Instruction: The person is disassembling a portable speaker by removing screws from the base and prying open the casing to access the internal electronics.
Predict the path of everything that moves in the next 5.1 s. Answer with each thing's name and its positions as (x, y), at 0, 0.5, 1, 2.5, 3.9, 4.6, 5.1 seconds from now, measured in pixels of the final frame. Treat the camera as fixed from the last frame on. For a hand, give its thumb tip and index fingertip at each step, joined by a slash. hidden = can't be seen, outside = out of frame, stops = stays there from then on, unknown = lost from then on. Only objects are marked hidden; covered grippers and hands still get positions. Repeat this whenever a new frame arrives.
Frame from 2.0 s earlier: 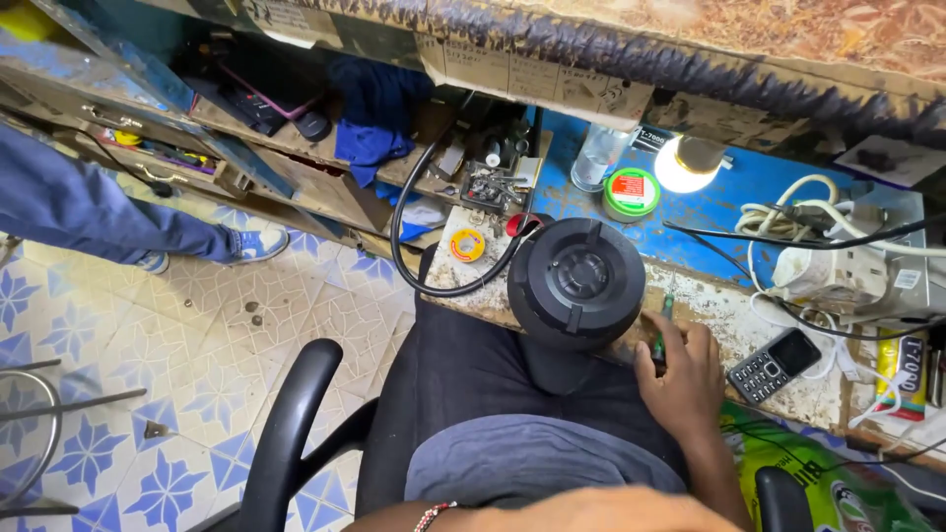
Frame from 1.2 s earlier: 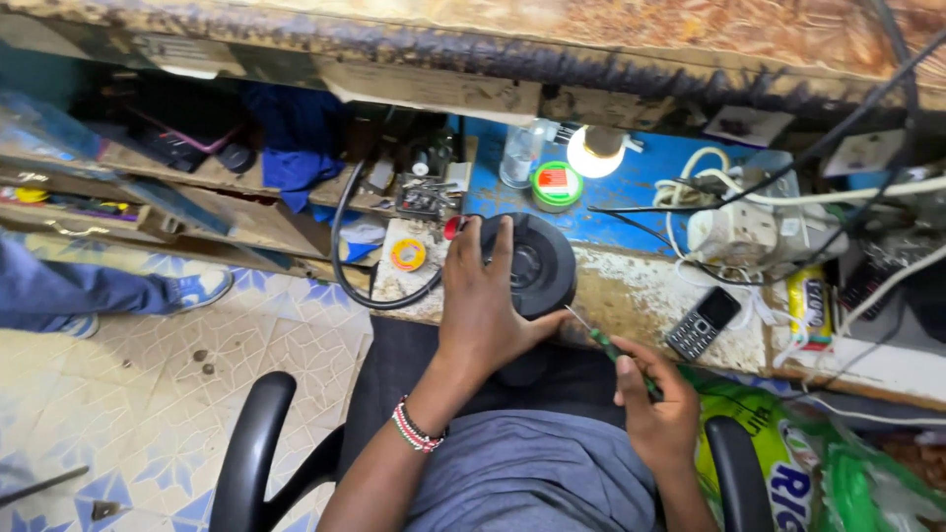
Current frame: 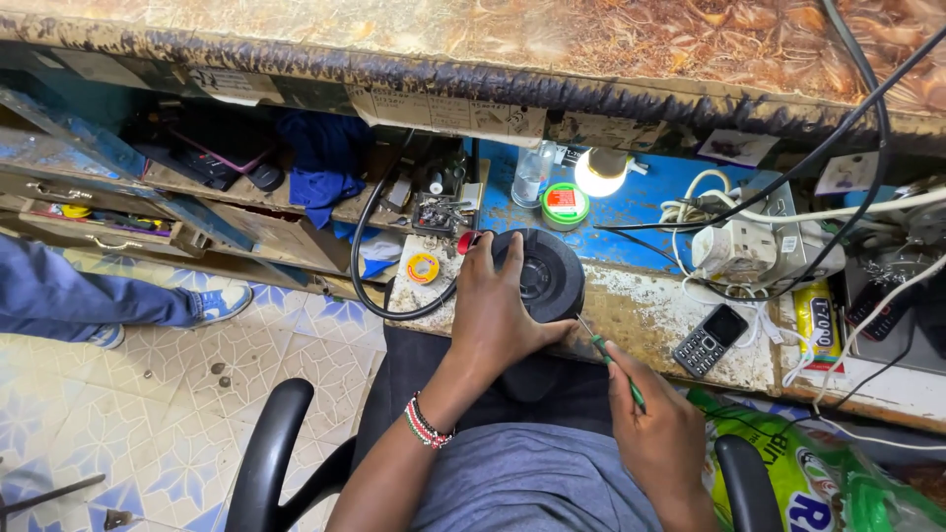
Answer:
black round portable speaker body with red strap: (538, 290) (551, 298) (558, 289) (551, 302) (547, 308) (555, 294) (552, 295)
small green-handled screwdriver: (615, 364) (646, 365) (621, 342) (612, 354) (639, 361) (639, 378) (640, 360)
left hand: (575, 328)/(514, 235) (543, 342)/(545, 237) (602, 325)/(536, 219) (557, 343)/(582, 247) (519, 340)/(556, 236) (593, 330)/(547, 223) (585, 331)/(554, 226)
right hand: (612, 376)/(607, 345) (649, 372)/(640, 349) (628, 352)/(618, 323) (610, 369)/(610, 335) (635, 366)/(632, 336) (636, 384)/(631, 356) (641, 367)/(631, 344)

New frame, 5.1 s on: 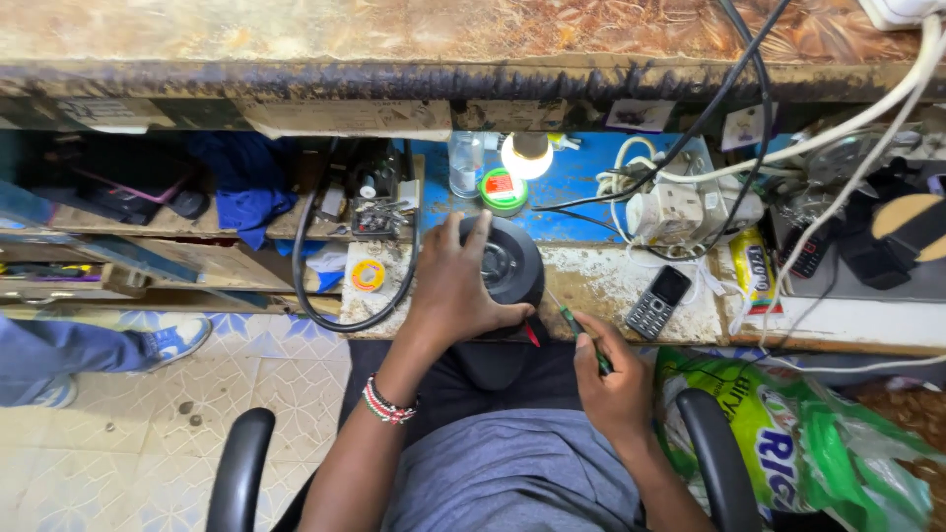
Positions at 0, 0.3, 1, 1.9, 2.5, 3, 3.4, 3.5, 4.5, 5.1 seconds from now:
black round portable speaker body with red strap: (503, 284) (506, 285) (482, 303) (502, 288) (500, 288) (480, 303) (487, 342) (501, 400) (513, 443) (525, 460)
black round speaker cover with circuit board: (494, 263) (495, 265) (485, 274) (493, 263) (493, 265) (479, 276) (486, 306) (505, 366) (517, 396) (536, 414)
small green-handled screwdriver: (584, 337) (567, 327) (575, 351) (579, 331) (570, 289) (578, 307) stops
left hand: (532, 316)/(487, 216) (525, 321)/(484, 224) (489, 338)/(509, 229) (535, 297)/(481, 205) (534, 285)/(472, 217) (431, 250)/(420, 229) (442, 319)/(432, 277) (461, 387)/(445, 326) (495, 456)/(488, 359) (514, 476)/(505, 366)
right hand: (586, 343)/(576, 321) (565, 334)/(556, 309) (581, 359)/(572, 341) (582, 343)/(576, 318) (561, 314)/(559, 282) (463, 338)/(518, 235) (482, 373)/(538, 272) (503, 427)/(553, 325) (529, 440)/(541, 366) (524, 470)/(542, 349)

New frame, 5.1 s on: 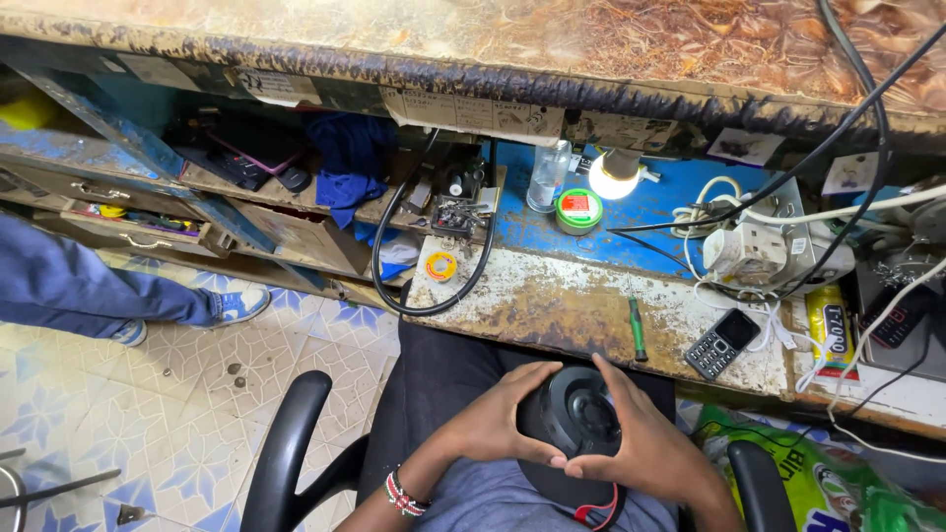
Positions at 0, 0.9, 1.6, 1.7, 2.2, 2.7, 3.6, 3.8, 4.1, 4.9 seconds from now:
black round portable speaker body with red strap: (569, 455) (567, 460) (575, 447) (576, 444) (559, 465) (558, 502) (561, 509) (556, 514) (557, 507) (556, 506)
black round speaker cover with circuit board: (585, 414) (588, 408) (588, 382) (589, 381) (570, 384) (556, 399) (558, 407) (557, 420) (554, 409) (548, 420)
left hand: (560, 463)/(560, 364) (569, 433)/(570, 358) (559, 382)/(564, 344) (556, 381)/(562, 345) (522, 365)/(549, 348) (518, 389)/(546, 419) (515, 395)/(532, 401) (524, 408)/(549, 397) (522, 400)/(546, 395) (515, 430)/(552, 396)
right hand: (566, 465)/(597, 355) (587, 439)/(595, 363) (598, 406)/(616, 358) (600, 411)/(609, 360) (605, 404)/(608, 370) (590, 411)/(592, 410) (619, 409)/(599, 404) (625, 429)/(604, 408) (618, 415)/(602, 401) (609, 433)/(603, 402)

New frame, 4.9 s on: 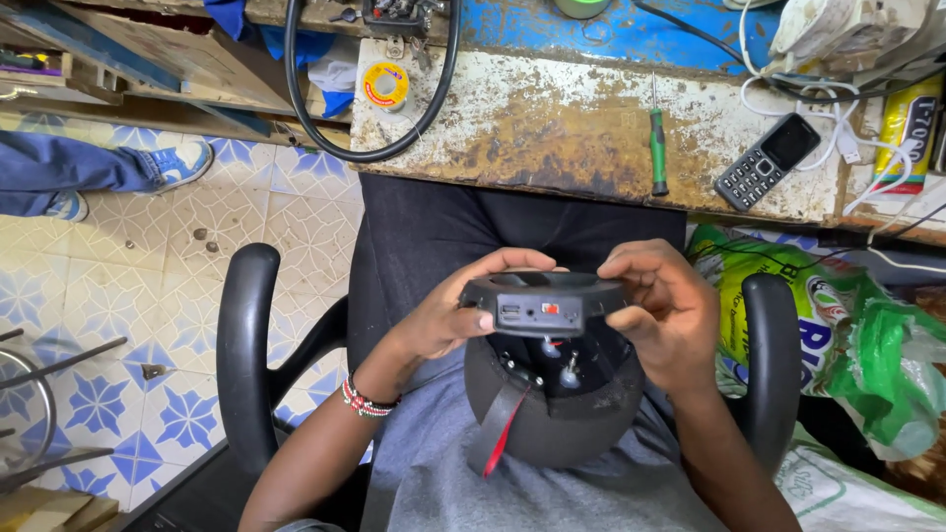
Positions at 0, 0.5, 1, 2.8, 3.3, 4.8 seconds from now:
black round portable speaker body with red strap: (553, 399) (548, 380) (568, 440) (519, 368) (562, 419) (560, 448)
black round speaker cover with circuit board: (542, 297) (532, 254) (541, 287) (562, 289) (543, 305) (541, 317)
left hand: (499, 321)/(548, 263) (512, 256)/(532, 256) (515, 287)/(538, 305) (514, 294)/(525, 327) (502, 311)/(538, 317) (506, 334)/(515, 356)
right hand: (625, 312)/(615, 266) (611, 254)/(587, 243) (632, 273)/(600, 274) (651, 303)/(648, 246) (645, 323)/(604, 289) (644, 336)/(593, 328)

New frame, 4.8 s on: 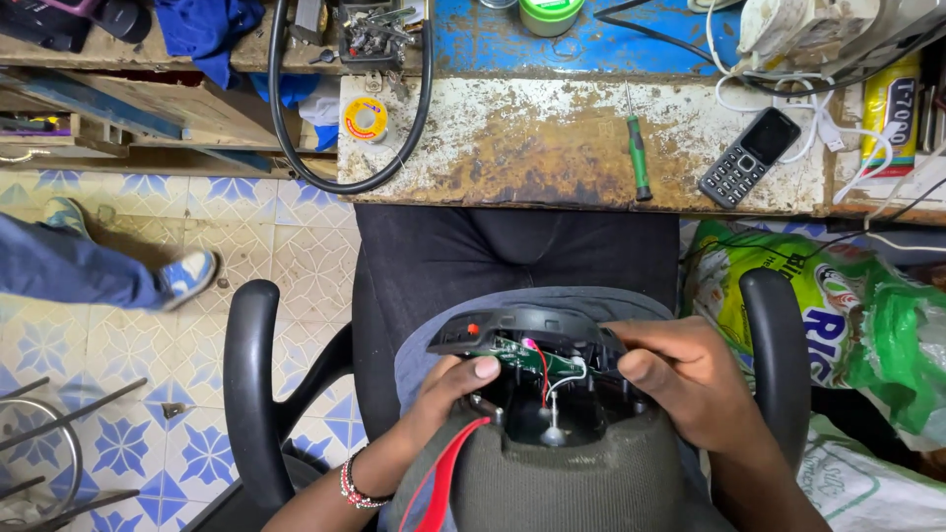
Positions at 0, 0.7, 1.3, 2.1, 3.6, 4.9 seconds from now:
black round portable speaker body with red strap: (554, 473) (587, 466) (578, 472) (530, 456) (562, 433) (570, 436)
black round speaker cover with circuit board: (526, 340) (564, 340) (562, 361) (521, 368) (530, 325) (535, 290)
left hand: (495, 359)/(507, 380) (505, 395)/(523, 329) (501, 394)/(534, 351) (459, 373)/(493, 310) (526, 353)/(520, 324) (529, 311)/(532, 295)
right hand: (624, 354)/(580, 347) (641, 347)/(608, 332) (645, 365)/(606, 338) (610, 389)/(585, 335) (575, 318)/(569, 313) (606, 335)/(600, 326)

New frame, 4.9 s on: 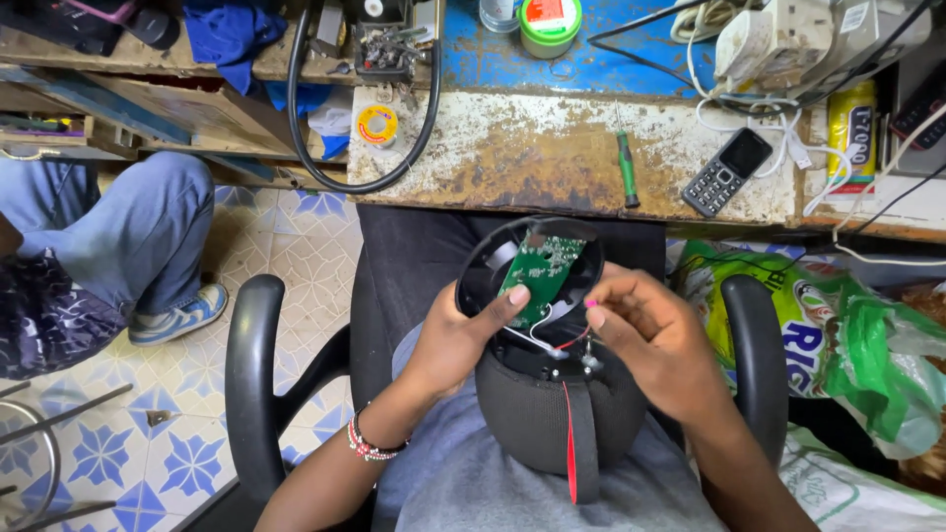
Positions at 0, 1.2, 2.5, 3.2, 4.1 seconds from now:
black round speaker cover with circuit board: (532, 272) (559, 267) (559, 301) (570, 300) (567, 292)
left hand: (526, 289)/(529, 277) (500, 291)/(509, 255) (538, 338)/(542, 306) (550, 334)/(556, 315) (555, 333)/(560, 315)
right hand: (596, 313)/(591, 306) (602, 278)/(584, 261) (570, 318)/(580, 315) (584, 309)/(587, 302) (573, 312)/(567, 305)

